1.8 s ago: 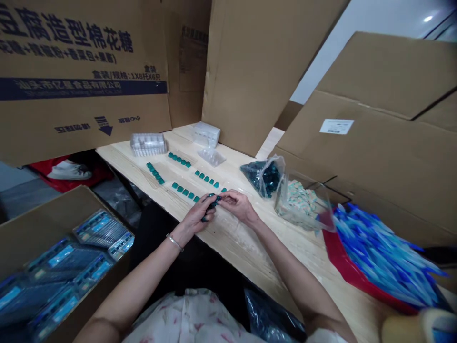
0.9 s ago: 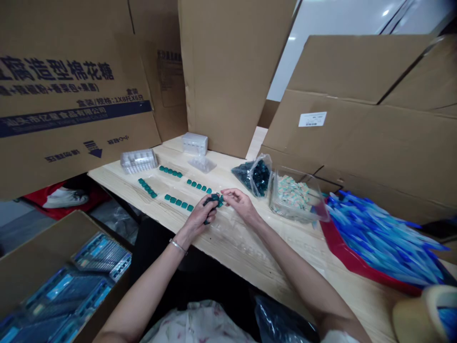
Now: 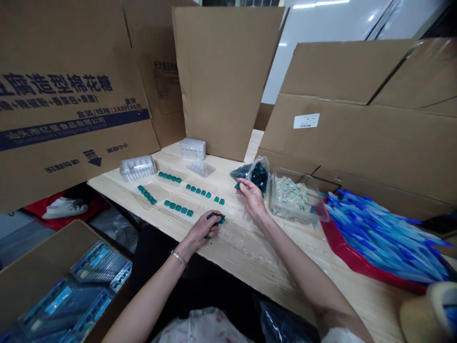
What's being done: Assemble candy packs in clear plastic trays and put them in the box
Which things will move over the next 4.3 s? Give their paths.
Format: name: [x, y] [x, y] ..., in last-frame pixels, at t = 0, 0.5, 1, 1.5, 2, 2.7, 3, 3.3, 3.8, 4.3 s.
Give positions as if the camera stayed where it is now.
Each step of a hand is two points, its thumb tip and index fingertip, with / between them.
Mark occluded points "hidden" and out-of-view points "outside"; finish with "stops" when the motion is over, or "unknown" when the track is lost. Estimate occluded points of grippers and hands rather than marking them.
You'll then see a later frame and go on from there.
handful of dark green pieces: [215, 218] [212, 205] [214, 207] [205, 215] [205, 212] [209, 207] [209, 207] [203, 206] [212, 206] [210, 206]
small green square piece: [238, 187] [224, 199] [224, 201] [230, 201] [227, 204] stops
small green square piece: hidden hidden hidden hidden hidden [218, 203] [220, 203] [232, 195] [223, 202] [235, 196]
left hand: [221, 215]/[219, 213] [222, 205]/[220, 201] [223, 207]/[223, 203] [210, 213]/[211, 209] [208, 210]/[212, 206] [218, 206]/[217, 203] [218, 205]/[217, 202] [212, 205]/[211, 203] [221, 206]/[219, 204] [220, 205]/[219, 204]
right hand: [238, 186]/[236, 182] [227, 202]/[226, 197] [228, 203]/[225, 199] [228, 201]/[227, 202] [224, 205]/[223, 205] [221, 205]/[220, 202] [223, 201]/[222, 201] [234, 194]/[235, 194] [226, 205]/[224, 200] [236, 200]/[235, 195]

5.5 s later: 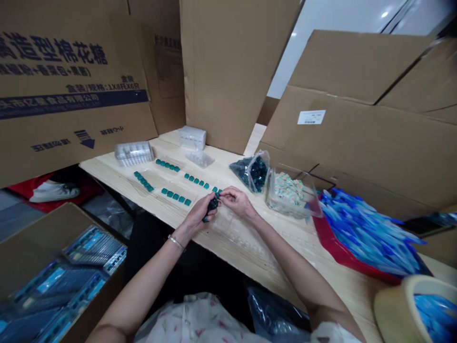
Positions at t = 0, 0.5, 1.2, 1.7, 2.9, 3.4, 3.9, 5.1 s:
handful of dark green pieces: [212, 205] [212, 196] [216, 198] [215, 196] [216, 200] [211, 203] [212, 202] [223, 207]
small green square piece: [218, 197] [222, 195] [224, 194] [222, 195] [226, 199] [236, 200] hidden hidden
left hand: [215, 192]/[219, 200] [221, 194]/[220, 194] [224, 198]/[223, 194] [222, 197]/[220, 196] [227, 201]/[223, 203] [223, 203]/[219, 206] [211, 189]/[220, 198] [233, 207]/[232, 204]
right hand: [220, 197]/[218, 196] [224, 199]/[223, 194] [227, 196]/[226, 198] [226, 198]/[221, 198] [231, 201]/[228, 197] [237, 200]/[234, 200] unknown

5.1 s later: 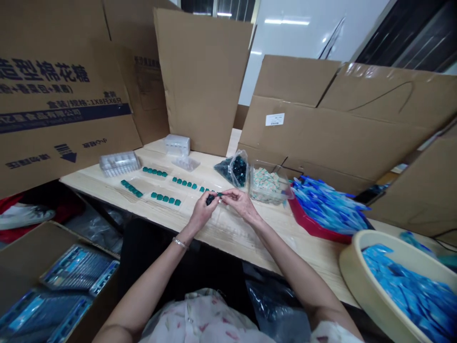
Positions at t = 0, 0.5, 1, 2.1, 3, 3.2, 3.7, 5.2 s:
handful of dark green pieces: [210, 199] [215, 202] [223, 207] [224, 212] [223, 206] [225, 208] [223, 208] [208, 214]
small green square piece: [219, 194] [223, 200] [239, 206] hidden hidden hidden hidden [232, 204]
left hand: [219, 197]/[218, 196] [222, 202]/[223, 198] [232, 208]/[230, 208] [227, 196]/[230, 206] [234, 203]/[231, 204] [233, 206]/[232, 203] [230, 206]/[232, 209] [215, 204]/[217, 207]
right hand: [222, 198]/[222, 195] [228, 203]/[225, 203] [241, 206]/[239, 202] [228, 206]/[226, 205] [234, 200]/[234, 201] [236, 202]/[234, 203] [237, 208]/[234, 204] [231, 220]/[229, 216]

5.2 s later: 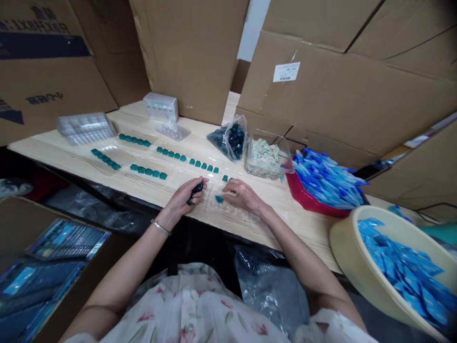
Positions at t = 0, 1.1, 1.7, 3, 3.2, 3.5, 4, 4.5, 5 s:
handful of dark green pieces: [196, 190] [210, 184] [215, 183] [220, 185] [222, 185] [219, 182] [217, 184] [215, 191] [210, 189]
small green square piece: [219, 199] [225, 181] [223, 179] [225, 180] [227, 181] [227, 179] [228, 186] [242, 181] [238, 183]
left hand: [204, 178]/[207, 181] [223, 182]/[223, 184] [221, 183]/[223, 181] [224, 185]/[227, 182] [224, 186]/[227, 183] [224, 180]/[226, 177] [228, 187]/[228, 189] [227, 191]/[225, 195] [224, 189]/[221, 193]
right hand: [223, 195]/[221, 191] [230, 184]/[228, 178] [227, 182]/[225, 179] [228, 183]/[227, 177] [229, 184]/[226, 177] [230, 182]/[231, 172] [233, 188]/[230, 184] [243, 181]/[240, 181] [234, 184]/[234, 185]

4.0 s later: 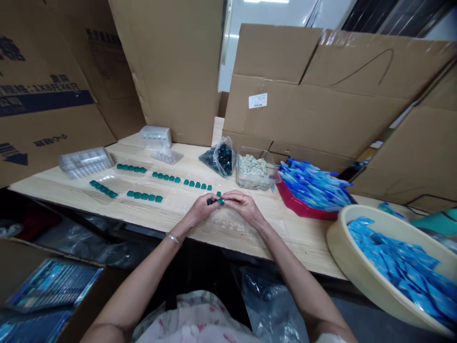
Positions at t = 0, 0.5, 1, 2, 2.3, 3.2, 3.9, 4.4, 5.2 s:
handful of dark green pieces: [211, 201] [209, 207] [204, 206] [209, 208] [208, 205] [193, 208] [201, 214] [209, 210] [215, 209]
small green square piece: [221, 201] [235, 195] [231, 198] hidden hidden hidden [231, 198] stops
small green square piece: hidden hidden hidden [216, 202] [218, 195] [202, 202] [237, 199] hidden hidden
left hand: [221, 203]/[221, 204] [221, 206]/[219, 211] [217, 204]/[215, 208] [213, 190]/[215, 198] [213, 190]/[215, 197] [200, 204]/[204, 201] [210, 202]/[212, 204] [210, 193]/[217, 200] [219, 194]/[222, 200]
right hand: [225, 202]/[222, 200] [235, 195]/[233, 195] [228, 199]/[228, 200] [215, 205]/[210, 200] [220, 199]/[216, 194] [205, 202]/[204, 199] [238, 199]/[236, 200] [222, 204]/[217, 201] [223, 207]/[221, 204]

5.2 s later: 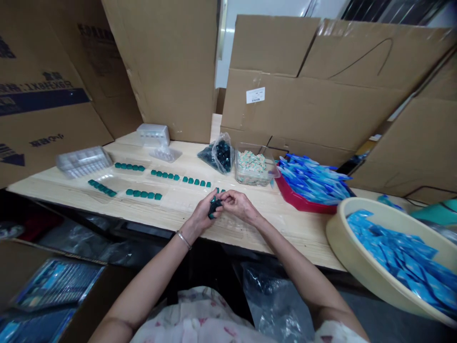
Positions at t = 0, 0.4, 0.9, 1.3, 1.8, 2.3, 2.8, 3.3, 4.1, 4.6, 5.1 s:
handful of dark green pieces: [214, 205] [214, 198] [217, 197] [218, 198] [218, 198] [220, 209] [213, 209] [210, 210] [216, 209] [219, 203] [227, 211]
small green square piece: [219, 202] [229, 194] [230, 193] [230, 194] [227, 196] [236, 204] [242, 197] [241, 198] hidden hidden [246, 195]
small green square piece: hidden hidden hidden hidden hidden hidden hidden hidden hidden [230, 199] [243, 207]
left hand: [219, 189]/[221, 196] [227, 194]/[228, 194] [229, 196]/[227, 195] [227, 196]/[229, 195] [226, 197]/[229, 197] [234, 207]/[233, 213] [227, 207]/[228, 209] [216, 195]/[223, 198] [221, 191]/[225, 200] [230, 201]/[232, 202] [240, 208]/[239, 217]
right hand: [222, 203]/[220, 200] [230, 195]/[230, 191] [233, 195]/[233, 192] [233, 194]/[231, 194] [232, 198]/[227, 197] [242, 207]/[240, 201] [242, 197]/[240, 199] [241, 198]/[239, 198] [223, 205]/[220, 200] [231, 199]/[229, 199] [247, 211]/[246, 203]

